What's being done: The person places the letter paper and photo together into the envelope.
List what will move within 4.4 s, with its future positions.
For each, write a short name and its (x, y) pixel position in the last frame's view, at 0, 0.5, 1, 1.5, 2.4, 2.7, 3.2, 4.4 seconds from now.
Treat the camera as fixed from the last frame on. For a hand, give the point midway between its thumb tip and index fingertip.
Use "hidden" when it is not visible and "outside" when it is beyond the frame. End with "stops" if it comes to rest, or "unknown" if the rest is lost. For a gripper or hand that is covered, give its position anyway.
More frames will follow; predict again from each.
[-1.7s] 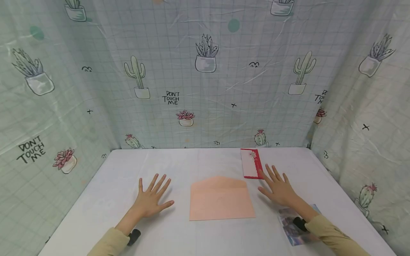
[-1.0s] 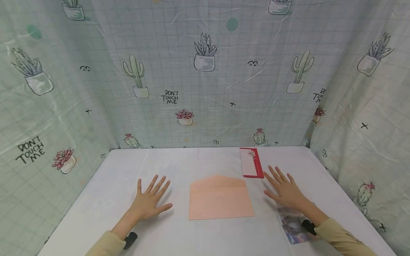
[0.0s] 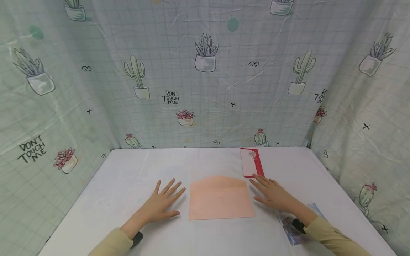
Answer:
left hand: (181, 202) (190, 203) stops
right hand: (251, 190) (244, 191) (238, 195) (237, 196) (237, 196) (238, 196) (250, 196) (291, 205)

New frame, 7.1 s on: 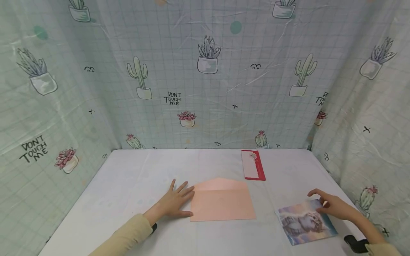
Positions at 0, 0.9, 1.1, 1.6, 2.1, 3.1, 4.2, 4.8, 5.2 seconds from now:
cat photo: (307, 221) (295, 207) (291, 202) (276, 183) (258, 175) (245, 174) (235, 180) (226, 182) (222, 183)
right hand: (309, 204) (307, 190) (304, 186) (292, 173) (274, 163) (256, 159) (244, 164) (234, 168) (232, 171)

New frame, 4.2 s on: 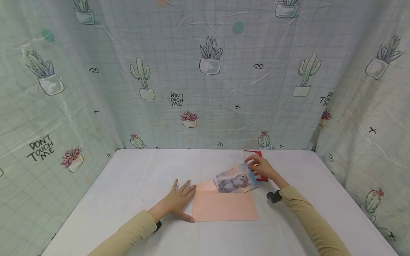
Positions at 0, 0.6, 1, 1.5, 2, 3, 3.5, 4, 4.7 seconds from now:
cat photo: (236, 180) (227, 182) (223, 183) (219, 185) (220, 186) (222, 187) (222, 189) stops
right hand: (246, 165) (237, 169) (234, 171) (231, 174) (232, 176) (234, 180) (234, 184) (234, 187) (235, 190)

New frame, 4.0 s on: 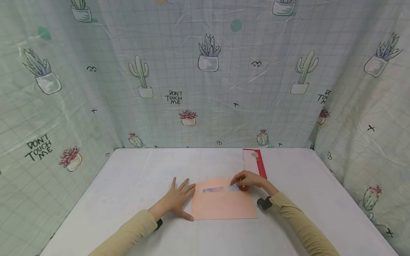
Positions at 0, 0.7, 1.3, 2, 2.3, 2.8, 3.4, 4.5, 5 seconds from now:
right hand: (233, 186) (234, 189) (235, 190) (239, 190) (240, 189) (242, 187) (249, 175) (258, 165) (261, 168)

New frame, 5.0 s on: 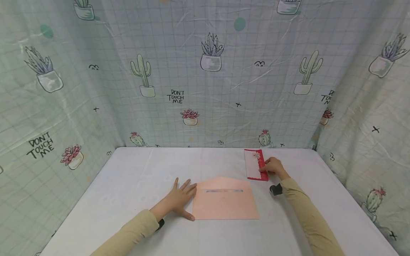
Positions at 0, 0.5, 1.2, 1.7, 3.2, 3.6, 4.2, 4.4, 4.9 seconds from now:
red and white letter paper: (256, 165) (256, 165) (256, 165) (256, 165) (260, 164) (260, 168) (260, 174) stops
right hand: (262, 168) (263, 168) (265, 168) (266, 170) (280, 163) unknown

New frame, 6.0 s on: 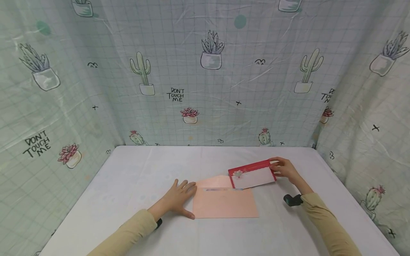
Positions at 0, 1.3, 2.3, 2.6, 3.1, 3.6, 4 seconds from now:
red and white letter paper: (252, 174) (239, 179) (229, 181) (226, 181) (222, 184) stops
right hand: (268, 163) (254, 168) (244, 170) (240, 170) (237, 175) (239, 178) (238, 180)

